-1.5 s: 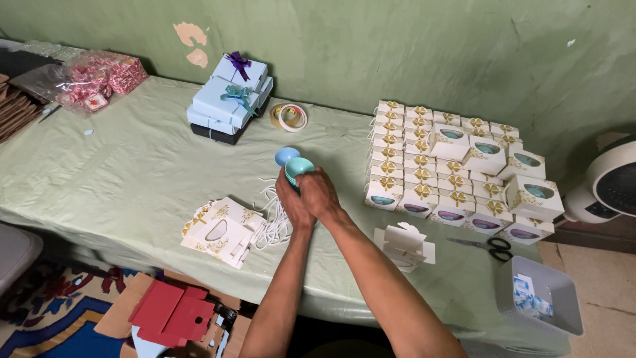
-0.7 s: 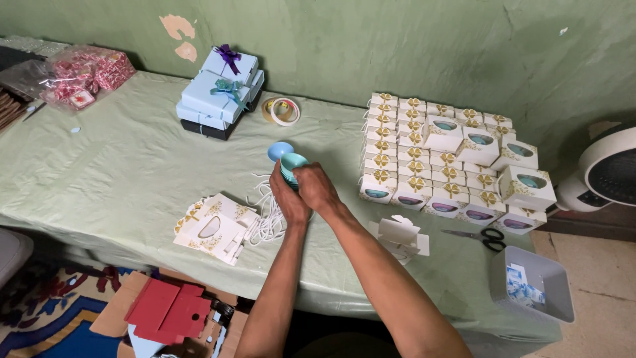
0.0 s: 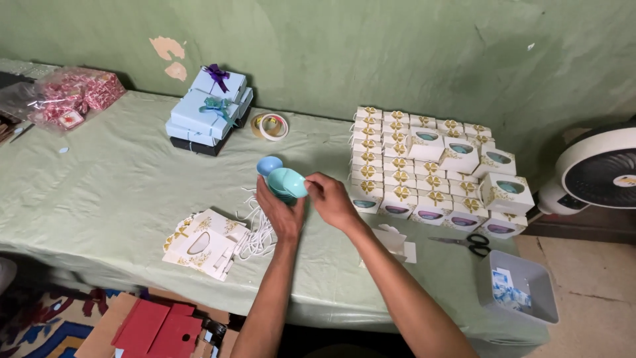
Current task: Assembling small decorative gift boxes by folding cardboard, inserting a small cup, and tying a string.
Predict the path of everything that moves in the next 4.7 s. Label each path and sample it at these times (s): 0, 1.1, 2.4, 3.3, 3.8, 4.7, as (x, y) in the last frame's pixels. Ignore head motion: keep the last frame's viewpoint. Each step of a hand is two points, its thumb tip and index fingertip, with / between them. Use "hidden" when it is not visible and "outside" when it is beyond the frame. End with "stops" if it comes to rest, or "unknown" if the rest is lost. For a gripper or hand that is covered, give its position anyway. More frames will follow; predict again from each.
small teal cup: (288, 183) (385, 225) (386, 222) (384, 251) stops
left hand: (303, 189)/(260, 175) (383, 239)/(380, 216) (379, 247)/(379, 218) (373, 242)/(368, 218) stops
right hand: (309, 184)/(302, 181) (394, 238)/(397, 212) (399, 233)/(391, 213) (390, 240)/(384, 219) (426, 223)/(428, 211) (495, 285)/(513, 270)

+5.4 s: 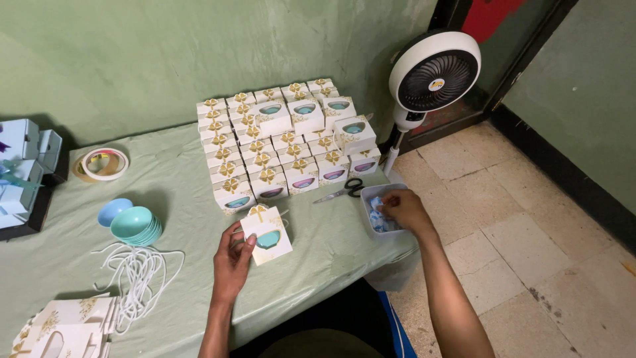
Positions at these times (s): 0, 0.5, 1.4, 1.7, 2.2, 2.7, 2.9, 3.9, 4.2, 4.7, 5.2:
small blue and white card: (379, 206) (378, 190) (261, 204) (259, 209) (270, 240) (270, 243) (272, 242) (274, 243) (273, 243) (270, 244) (269, 249)
right hand: (377, 210)/(380, 204) (381, 195)/(379, 187) (267, 207)/(260, 199) (265, 211)/(259, 209) (270, 226)/(269, 224) (268, 242)/(273, 230) (271, 237)/(278, 226) (270, 239)/(276, 227) (267, 240)/(269, 226) (265, 234)/(268, 209) (283, 226)/(292, 210)

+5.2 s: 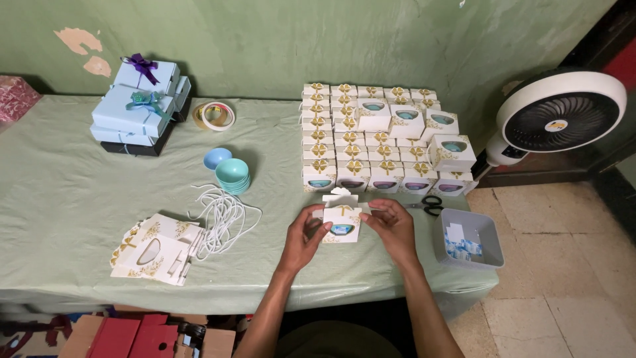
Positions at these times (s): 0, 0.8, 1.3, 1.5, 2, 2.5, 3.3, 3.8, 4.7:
small teal cup: (342, 230) (341, 218) (339, 219) (339, 220) (336, 218) (338, 222) (340, 216) (341, 217) (342, 222)
left hand: (335, 223)/(329, 206) (334, 231)/(316, 206) (332, 233)/(318, 206) (334, 234)/(323, 207) (334, 235)/(325, 206) (337, 236)/(328, 206) (338, 235)/(327, 203) (343, 238)/(328, 204) (342, 239)/(330, 206)
right hand: (361, 215)/(372, 202) (355, 227)/(367, 208) (349, 230)/(357, 214) (349, 232)/(355, 217) (338, 239)/(342, 219) (339, 236)/(344, 219) (337, 237)/(338, 224) (342, 236)/(340, 228) (343, 237)/(336, 232)

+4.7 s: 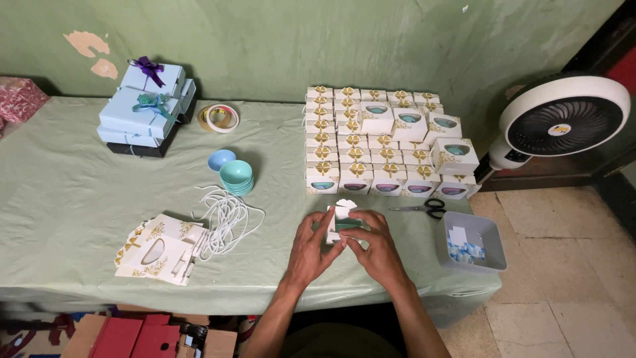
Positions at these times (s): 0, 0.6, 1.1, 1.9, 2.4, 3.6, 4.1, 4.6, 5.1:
white and gold window gift box: (344, 223) (346, 224) (346, 224) (345, 225) (343, 225) (344, 230) (344, 229) (345, 233) (345, 235)
left hand: (345, 242)/(333, 209) (343, 239)/(336, 211) (342, 236)/(339, 216) (327, 228)/(321, 212) (331, 230)/(325, 221) (330, 212)/(332, 214) (331, 214)/(340, 201) (336, 218)/(337, 213) (340, 224)/(335, 220)
right hand: (347, 240)/(339, 235) (348, 242)/(359, 218) (351, 242)/(357, 229) (351, 247)/(354, 232) (367, 227)/(376, 220) (355, 227)/(355, 214) (361, 234)/(358, 220) stops

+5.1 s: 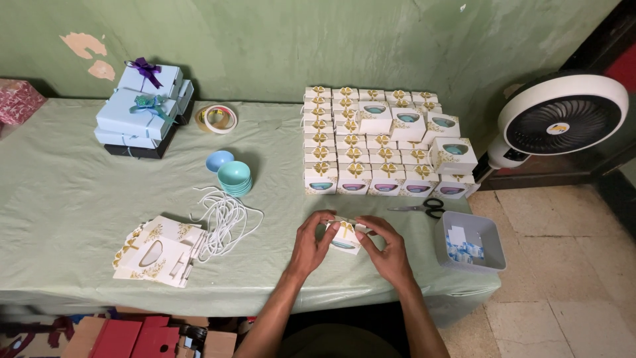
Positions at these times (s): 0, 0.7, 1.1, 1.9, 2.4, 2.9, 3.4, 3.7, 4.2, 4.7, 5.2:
left hand: (338, 224)/(334, 220) (338, 223)/(336, 224) (337, 223)/(334, 222) (333, 222)/(345, 225) (334, 223)/(345, 225) (334, 222)/(346, 226) (339, 226)/(348, 225) (339, 227)/(338, 212) (335, 228)/(342, 217) stops
right hand: (357, 233)/(356, 218) (352, 241)/(353, 227) (353, 241)/(353, 230) (353, 240)/(350, 231) (354, 240)/(349, 233) (355, 240)/(348, 234) (352, 239)/(348, 234) (354, 224)/(364, 221) (362, 220)/(353, 216) stops

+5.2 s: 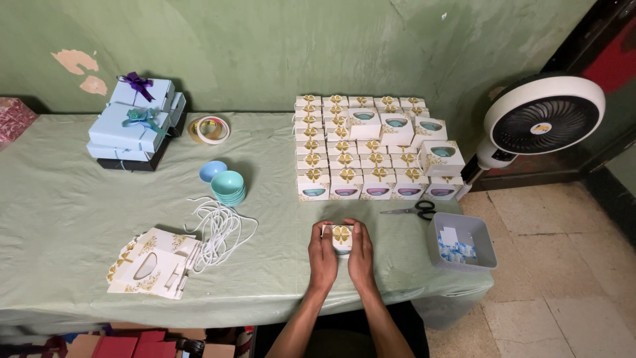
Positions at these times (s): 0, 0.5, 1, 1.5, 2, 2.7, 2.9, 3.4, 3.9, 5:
small teal cup: hidden hidden (345, 229) (352, 225) (394, 173) (407, 143) (407, 141) (409, 147) stops
white and gold window gift box: (341, 239) (343, 231) (345, 229) (351, 226) (393, 175) (404, 148) (406, 145) (407, 153) stops
small blue and white card: hidden (341, 240) (345, 232) (351, 229) (391, 178) hidden hidden hidden hidden hidden
flat white and gold box blank: (150, 267) (150, 267) (150, 267) (150, 267) (150, 267) (150, 267) (150, 267) (150, 267) (150, 267) (139, 257)
left hand: (325, 230)/(335, 224) (320, 212)/(325, 211) (325, 223)/(327, 210) (341, 233)/(332, 213) (380, 180)/(370, 162) (398, 154)/(386, 143) (397, 155)/(385, 142) (388, 183)/(381, 163) (309, 235)/(309, 228) (146, 271)/(123, 273)
right hand: (358, 225)/(346, 219) (348, 242)/(362, 219) (358, 232)/(362, 220) (367, 228)/(368, 219) (404, 184)/(412, 175) (411, 157)/(420, 146) (410, 157)/(419, 145) (417, 193)/(422, 184) (351, 229)/(351, 224) (188, 252)/(187, 230)

